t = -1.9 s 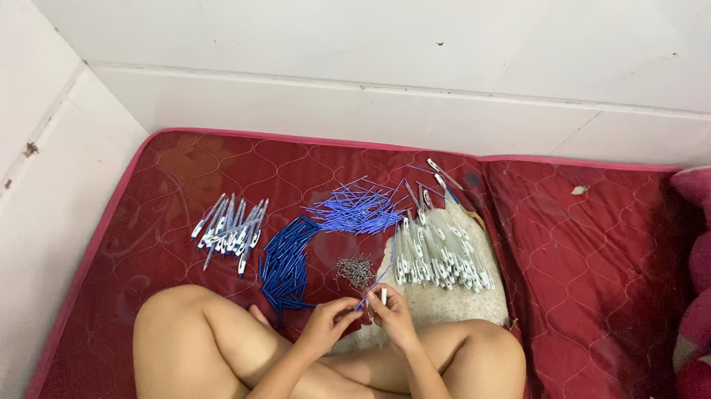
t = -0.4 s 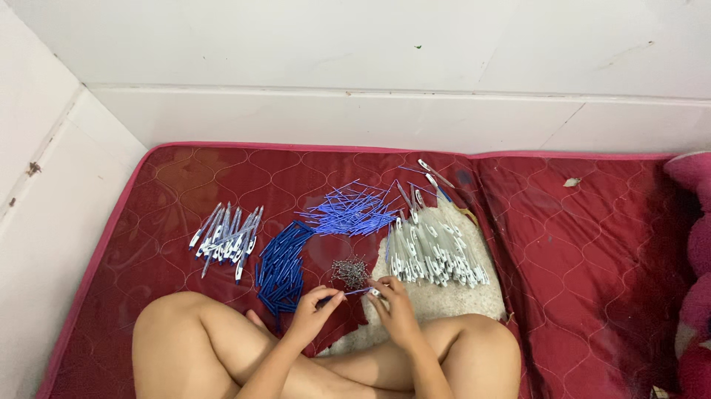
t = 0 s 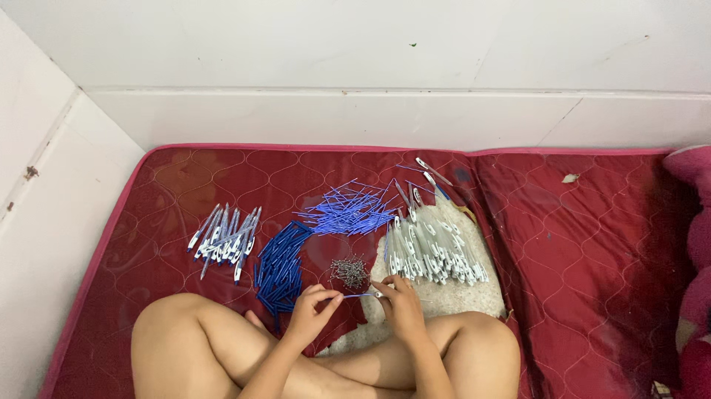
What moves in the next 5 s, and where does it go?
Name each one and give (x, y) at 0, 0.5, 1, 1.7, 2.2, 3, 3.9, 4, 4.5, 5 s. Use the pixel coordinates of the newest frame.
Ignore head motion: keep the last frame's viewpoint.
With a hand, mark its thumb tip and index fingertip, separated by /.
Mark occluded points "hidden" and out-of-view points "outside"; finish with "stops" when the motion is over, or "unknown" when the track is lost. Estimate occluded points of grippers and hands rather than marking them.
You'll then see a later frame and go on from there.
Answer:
clear pen barrel with white clip: (381, 296) (366, 313) (367, 308) (343, 286) hidden hidden hidden hidden hidden hidden
clear pen barrel with white clip: hidden hidden hidden hidden hidden (393, 285) (373, 283) (372, 283) (374, 284) (369, 287)
left hand: (342, 297)/(344, 295) (338, 300)/(343, 280) (343, 296)/(341, 307) (316, 290)/(324, 288) (210, 248)/(190, 247) (326, 290)/(329, 288) (348, 289)/(352, 283) (348, 289)/(352, 284) (348, 292)/(353, 284) (350, 295)/(352, 289)
right hand: (380, 297)/(371, 282) (347, 313)/(343, 290) (351, 308)/(351, 295) (358, 304)/(361, 274) (391, 259)/(400, 256) (391, 281)/(383, 282) (371, 280)/(370, 279) (369, 280)/(369, 278) (368, 282)/(370, 281) (364, 286)/(366, 284)

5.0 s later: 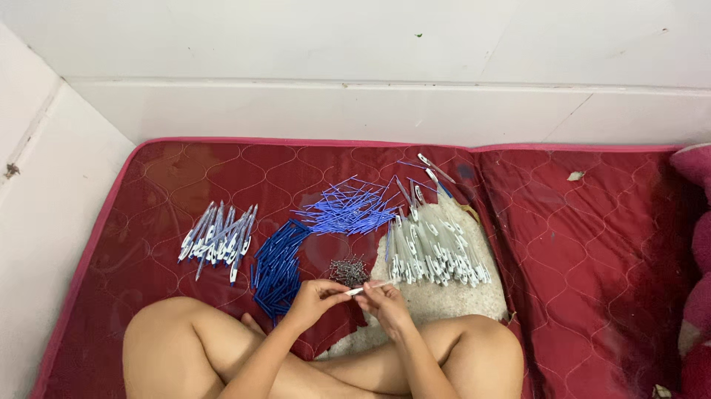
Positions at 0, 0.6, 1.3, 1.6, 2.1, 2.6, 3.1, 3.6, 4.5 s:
clear pen barrel with white clip: (369, 288) (354, 297) (385, 250) (386, 246) (381, 246) (378, 278) (373, 277) (360, 294) (383, 289)
thin blue ink refill: hidden hidden hidden hidden hidden (371, 262) (360, 283) (355, 290) (352, 285)
dark blue pen plunger tube: hidden hidden hidden hidden (313, 293) (336, 295) (339, 298) (332, 295) (317, 289)
left hand: (350, 297)/(352, 290) (344, 296)/(346, 287) (313, 296)/(310, 288) (299, 316)/(301, 306) (323, 296)/(317, 291) (340, 301)/(348, 288) (342, 304)/(349, 291) (335, 285)/(340, 283) (335, 285)/(334, 289)
right hand: (364, 286)/(366, 285) (346, 300)/(342, 298) (375, 259)/(383, 253) (381, 250)/(393, 252) (383, 253)/(388, 251) (367, 274)/(368, 286) (354, 285)/(355, 289) (340, 297)/(343, 300) (372, 288)/(367, 279)

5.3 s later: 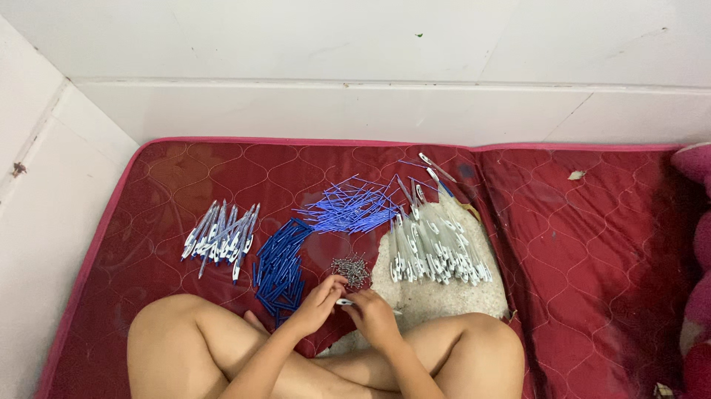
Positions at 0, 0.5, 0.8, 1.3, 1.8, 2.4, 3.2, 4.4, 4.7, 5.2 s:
clear pen barrel with white clip: (360, 306) (365, 303) (364, 306) (362, 305) (359, 304) (360, 290) (360, 296) (216, 244) hidden hidden
left hand: (341, 289)/(349, 283) (345, 292)/(342, 310) (347, 305)/(349, 307) (345, 294)/(334, 314) (344, 292)/(328, 317) (337, 281)/(340, 291) (340, 284)/(331, 298) (225, 249)/(208, 246) (315, 273)/(314, 268) (335, 284)/(331, 282)
right hand: (343, 307)/(342, 297) (348, 303)/(350, 294) (348, 307)/(348, 300) (346, 306)/(347, 296) (344, 308)/(344, 296) (354, 295)/(358, 283) (355, 300)/(355, 293) (394, 282)/(401, 277) (390, 283)/(398, 281) (396, 283)/(403, 279)

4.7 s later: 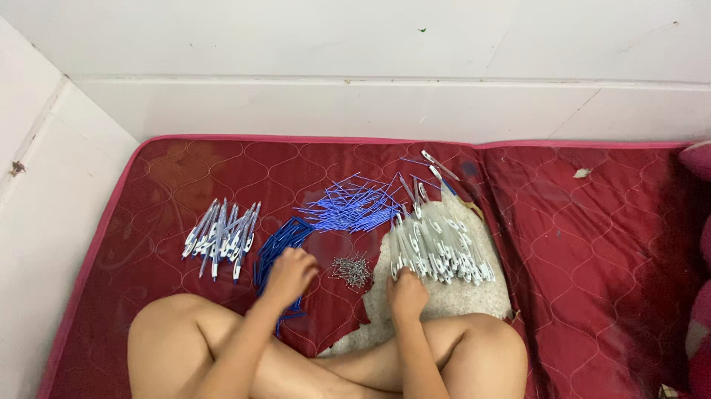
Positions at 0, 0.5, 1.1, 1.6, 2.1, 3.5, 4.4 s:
clear pen barrel with white clip: hidden (399, 267) (380, 309) (369, 311) (378, 309) (378, 285) (377, 285)
left hand: (316, 271)/(315, 265) (336, 282)/(332, 280) (346, 291)/(351, 289) (354, 308)/(358, 306) (374, 316)/(355, 301) (332, 295)/(337, 287) (334, 294)/(338, 287)
right hand: (392, 281)/(399, 279) (398, 281)/(405, 277) (367, 303)/(366, 294) (354, 311)/(354, 302) (362, 310)/(356, 297) (366, 288)/(362, 275) (366, 288)/(362, 276)

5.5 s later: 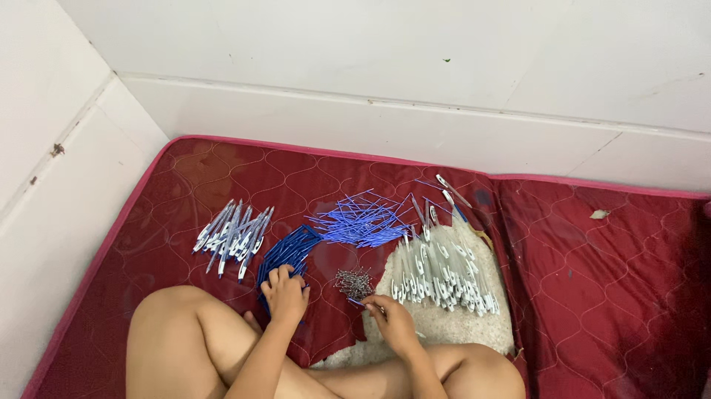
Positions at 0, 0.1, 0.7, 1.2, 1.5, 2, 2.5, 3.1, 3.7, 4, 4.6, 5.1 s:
clear pen barrel with white clip: (380, 310) (380, 310) (377, 309) (377, 312) (377, 312) (378, 314) (368, 318) (368, 318) (225, 229) hidden hidden hidden
dark blue pen plunger tube: hidden hidden (330, 296) (329, 299) (330, 301) (333, 307) (340, 315) hidden hidden hidden hidden hidden
left hand: (309, 288)/(304, 284) (309, 288)/(306, 285) (338, 298)/(341, 294) (339, 299)/(344, 296) (339, 301)/(344, 297) (345, 310)/(348, 306) (353, 318)/(354, 323) (354, 323)/(353, 327) (224, 231)/(222, 236) (241, 240)/(230, 238) (354, 249)/(347, 241) (363, 234)/(358, 234)
right hand: (368, 304)/(361, 303) (367, 305)/(360, 302) (364, 306)/(355, 300) (363, 307)/(355, 303) (364, 306)/(355, 303) (361, 308)/(356, 306) (356, 322)/(350, 311) (359, 323)/(356, 306) (391, 300)/(399, 291) (396, 300)/(407, 293) (411, 280)/(417, 270) (413, 276)/(413, 273)

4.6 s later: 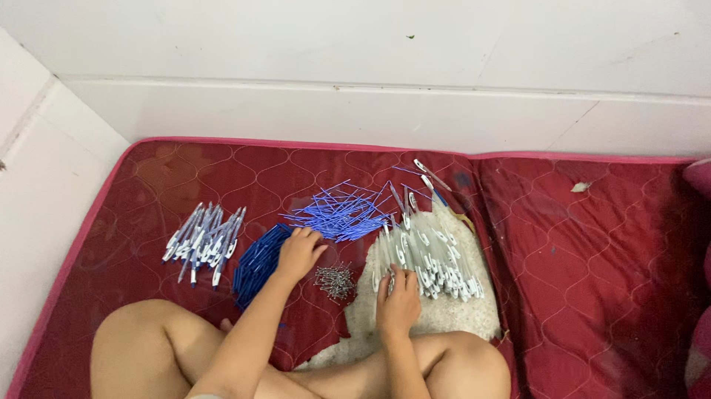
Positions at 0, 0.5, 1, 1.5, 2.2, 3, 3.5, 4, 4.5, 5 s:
clear pen barrel with white clip: (392, 279) (384, 271) (357, 291) (353, 297) (350, 299) (342, 307) (339, 308) (339, 304) (336, 306) (324, 320)
thin blue ink refill: hidden (327, 232) (309, 259) (304, 282) (319, 299) (318, 298) (322, 301) (323, 297) (302, 287) (302, 304)
left hand: (328, 247)/(320, 239) (338, 230)/(333, 231) (282, 266)/(282, 267) (281, 262)/(281, 266) (329, 302)/(334, 299) (327, 295)/(331, 291) (328, 308)/(337, 297) (329, 305)/(340, 288) (290, 270)/(294, 267) (268, 264)/(282, 270)
right hand: (387, 275)/(393, 265) (387, 273)/(388, 269) (343, 308)/(346, 297) (344, 300)/(347, 292) (326, 310)/(330, 288) (321, 308)/(320, 313) (320, 309)/(320, 300) (336, 300)/(332, 293) (334, 307)/(328, 308) (318, 317)/(314, 319)

